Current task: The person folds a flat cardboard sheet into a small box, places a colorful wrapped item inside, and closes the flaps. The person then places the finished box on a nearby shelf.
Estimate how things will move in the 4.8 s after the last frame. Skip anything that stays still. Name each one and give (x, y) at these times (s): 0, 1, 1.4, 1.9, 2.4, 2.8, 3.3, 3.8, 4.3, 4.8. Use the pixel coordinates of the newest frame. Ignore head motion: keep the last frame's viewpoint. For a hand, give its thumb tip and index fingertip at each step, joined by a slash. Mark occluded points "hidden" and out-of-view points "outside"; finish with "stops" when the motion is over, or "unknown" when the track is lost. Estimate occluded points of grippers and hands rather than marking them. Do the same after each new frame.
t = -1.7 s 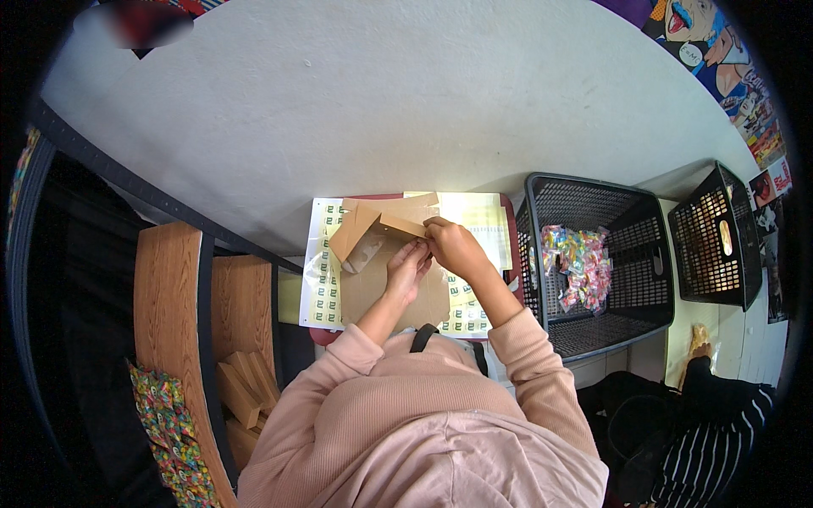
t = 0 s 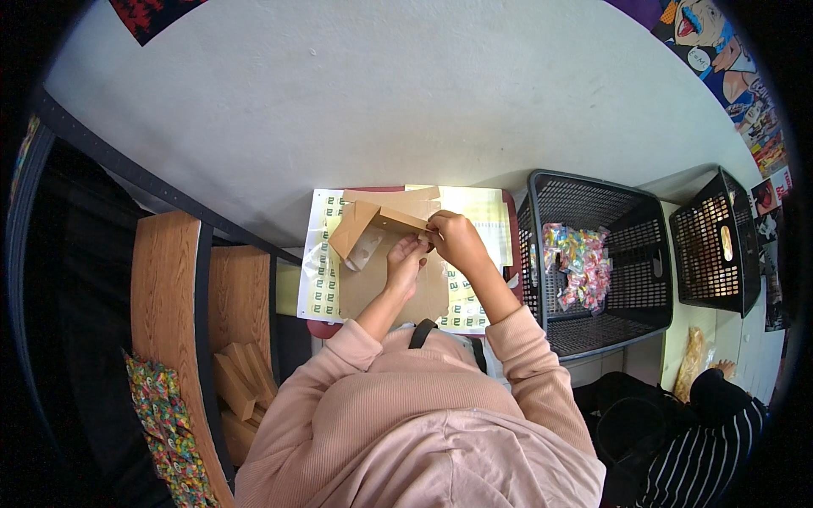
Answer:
brown cardboard box: (377, 227) (376, 222) (377, 221) (376, 222) (379, 214) (380, 216) (377, 214) (376, 218) (388, 207) (393, 204)
left hand: (425, 242)/(418, 234) (424, 236)/(418, 227) (426, 236)/(417, 225) (427, 236)/(411, 223) (419, 231)/(413, 225) (417, 237)/(419, 233) (411, 235)/(413, 233) (407, 237)/(408, 234) (419, 238)/(416, 231) (421, 235)/(418, 223)
right hand: (430, 232)/(433, 228) (432, 225)/(433, 222) (433, 226)/(434, 224) (434, 235)/(431, 226) (432, 230)/(433, 225) (432, 237)/(434, 233) (425, 246)/(425, 236) (418, 250)/(428, 223) (429, 244)/(439, 219) (431, 243)/(439, 220)

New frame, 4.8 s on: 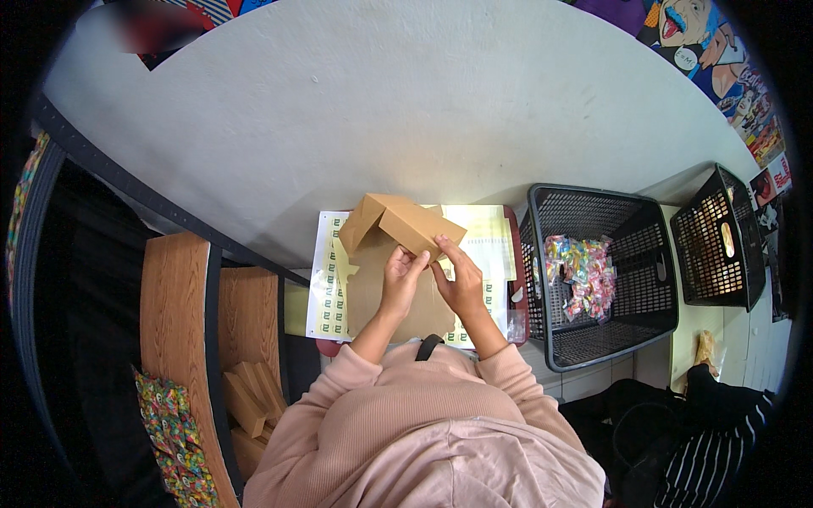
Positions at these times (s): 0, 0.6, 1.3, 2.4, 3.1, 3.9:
brown cardboard box: (396, 225) (387, 225) (417, 271) (410, 274) (417, 285) (411, 289)
left hand: (425, 254)/(422, 243) (431, 261)/(426, 244) (359, 262)/(366, 258) (381, 266)/(374, 258) (389, 267)/(380, 267) (365, 290)/(375, 289)
right hand: (435, 261)/(441, 239) (432, 268)/(447, 249) (472, 255)/(468, 238) (446, 258)/(446, 255) (449, 273)/(451, 263) (456, 281)/(448, 285)

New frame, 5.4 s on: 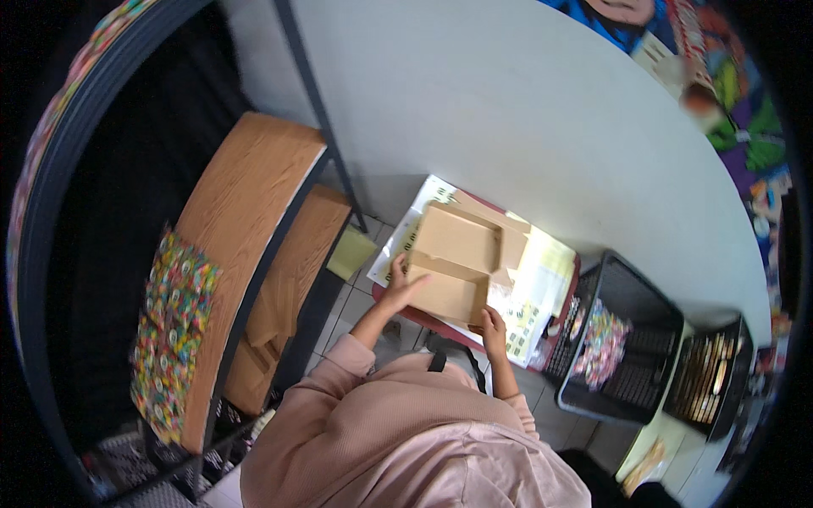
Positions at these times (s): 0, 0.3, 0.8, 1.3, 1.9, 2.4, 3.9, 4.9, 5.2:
brown cardboard box: (452, 264) (474, 262) stops
bag of colorful candy: (201, 277) (201, 277) (201, 277) (201, 277) (221, 269) (313, 362) (441, 285) stops
left hand: (426, 277)/(403, 256) (406, 300)/(377, 289) (326, 362)/(316, 364) (260, 399)/(258, 390) (263, 396)/(264, 384) (314, 352)/(315, 339) (436, 288)/(430, 272) (441, 289)/(454, 269) (433, 292)/(451, 281)
right hand: (483, 310)/(479, 306) (494, 304)/(496, 302) (411, 253)/(411, 235) (212, 249)/(227, 232) (232, 251)/(245, 230) (329, 354)/(321, 331) (475, 303)/(496, 287) (468, 307)/(478, 293) (462, 311)/(474, 293)

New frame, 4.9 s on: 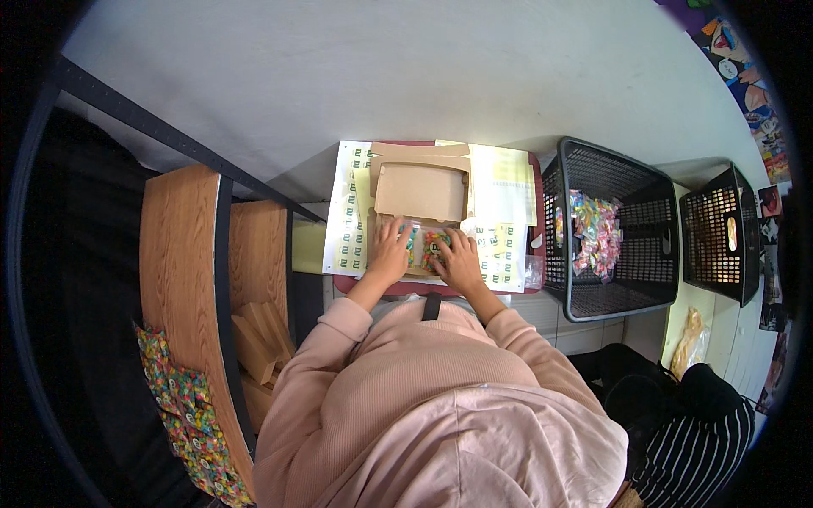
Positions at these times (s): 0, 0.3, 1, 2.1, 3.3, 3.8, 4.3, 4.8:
bag of colorful candy: (151, 345) (151, 345) (151, 345) (158, 341) (416, 247) (415, 245) (414, 244) (420, 256)
left hand: (401, 249)/(405, 223) (395, 255)/(408, 235) (393, 256)/(388, 227) (155, 342)/(145, 342) (408, 250)/(396, 230) (402, 256)/(397, 232) (408, 255)/(404, 228) (399, 245)/(391, 221)
right hand: (436, 256)/(439, 237) (433, 261)/(436, 238) (433, 264)/(433, 244) (388, 261)/(380, 251) (420, 248)/(424, 245) (416, 250)/(426, 244) (418, 259)/(421, 233) (439, 246)/(453, 221)

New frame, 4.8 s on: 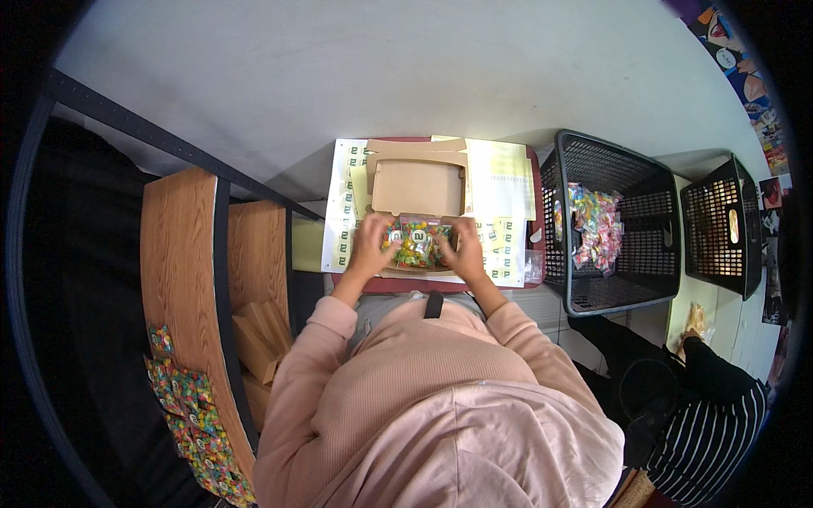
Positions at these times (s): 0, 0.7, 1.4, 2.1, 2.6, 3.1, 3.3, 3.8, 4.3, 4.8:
brown cardboard box: (417, 213) (416, 243) (418, 226) (420, 221) (421, 218) (421, 216) (422, 216) (420, 215) (417, 196) (430, 228)
left hand: (398, 242)/(389, 218) (367, 236)/(373, 220) (382, 235)/(381, 238) (383, 230)/(380, 229) (383, 227)/(383, 230) (381, 227)/(381, 234) (382, 227)/(379, 233) (384, 244)/(380, 234) (395, 204)/(386, 199) (418, 179)/(410, 170)
right hand: (437, 242)/(451, 217) (467, 243)/(460, 225) (456, 233)/(455, 238) (458, 229)/(455, 233) (461, 227)/(456, 236) (437, 233)/(469, 209) (437, 234)/(470, 209) (424, 239)/(411, 205) (423, 215)/(412, 180) (433, 196)/(443, 162)

